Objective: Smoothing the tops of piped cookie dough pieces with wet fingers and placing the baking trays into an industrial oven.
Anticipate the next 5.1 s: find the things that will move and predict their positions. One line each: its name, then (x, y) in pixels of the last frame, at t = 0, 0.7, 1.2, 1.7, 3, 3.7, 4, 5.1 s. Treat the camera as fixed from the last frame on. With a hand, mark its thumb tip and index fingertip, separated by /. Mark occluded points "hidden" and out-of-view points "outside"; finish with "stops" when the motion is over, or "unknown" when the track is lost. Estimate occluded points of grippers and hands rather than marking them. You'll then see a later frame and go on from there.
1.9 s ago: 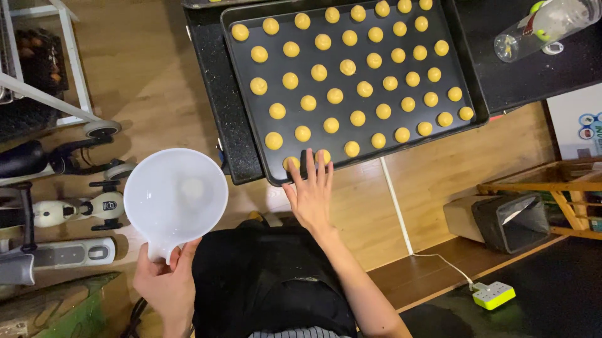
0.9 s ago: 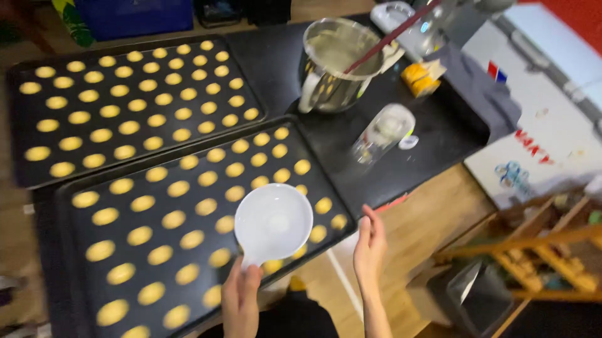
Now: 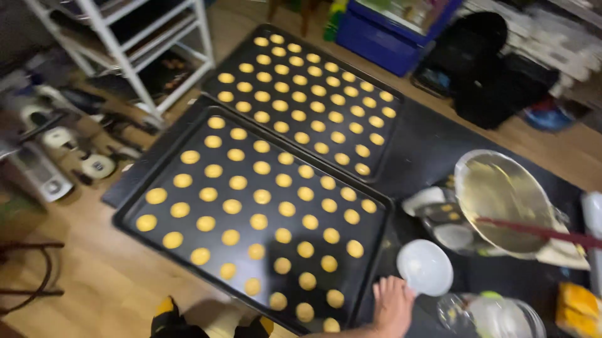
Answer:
white plastic scoop cup: (424, 268) hidden hidden hidden hidden (383, 234) stops
black baking tray of cookie dough: (262, 222) (262, 222) (262, 222) (262, 222) (262, 222) (262, 222) (262, 222) outside

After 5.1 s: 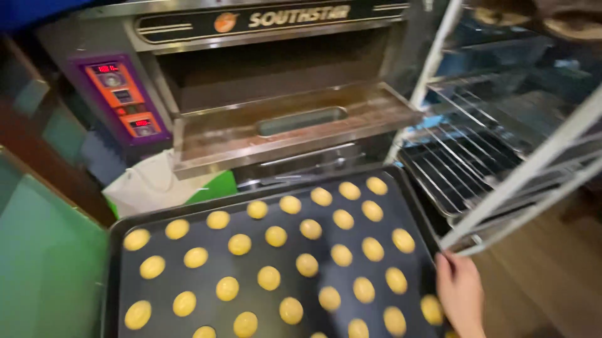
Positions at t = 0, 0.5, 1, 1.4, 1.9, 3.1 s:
black baking tray of cookie dough: (275, 277) (243, 199) (250, 157) (266, 91) (248, 90) hidden
right hand: (440, 259)/(443, 254) (291, 112)/(296, 111) (318, 90)/(312, 83) (333, 134)/(329, 123) (314, 122)/(309, 118) outside

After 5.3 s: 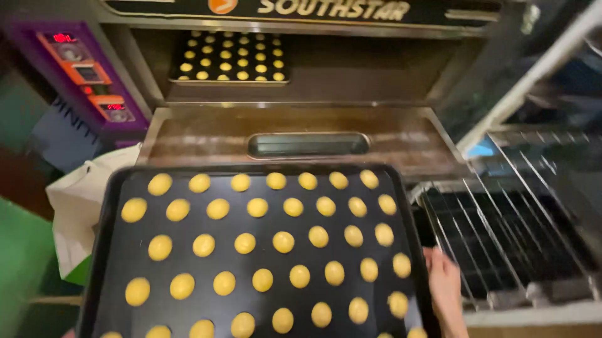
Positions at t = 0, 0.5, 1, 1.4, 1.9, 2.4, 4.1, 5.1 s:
black baking tray of cookie dough: (262, 263) (382, 225) (382, 184) (383, 153) (377, 125) (370, 81) (365, 70) hidden
stainless steel oven door: (303, 143) (303, 143) (303, 143) (303, 143) (303, 143) (303, 143) (309, 140) (275, 80)

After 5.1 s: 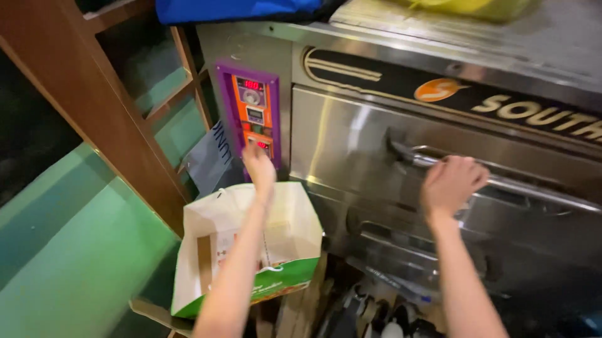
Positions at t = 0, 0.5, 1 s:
left hand: (259, 147)/(259, 141) (257, 137)/(254, 128) (252, 133)/(246, 122)

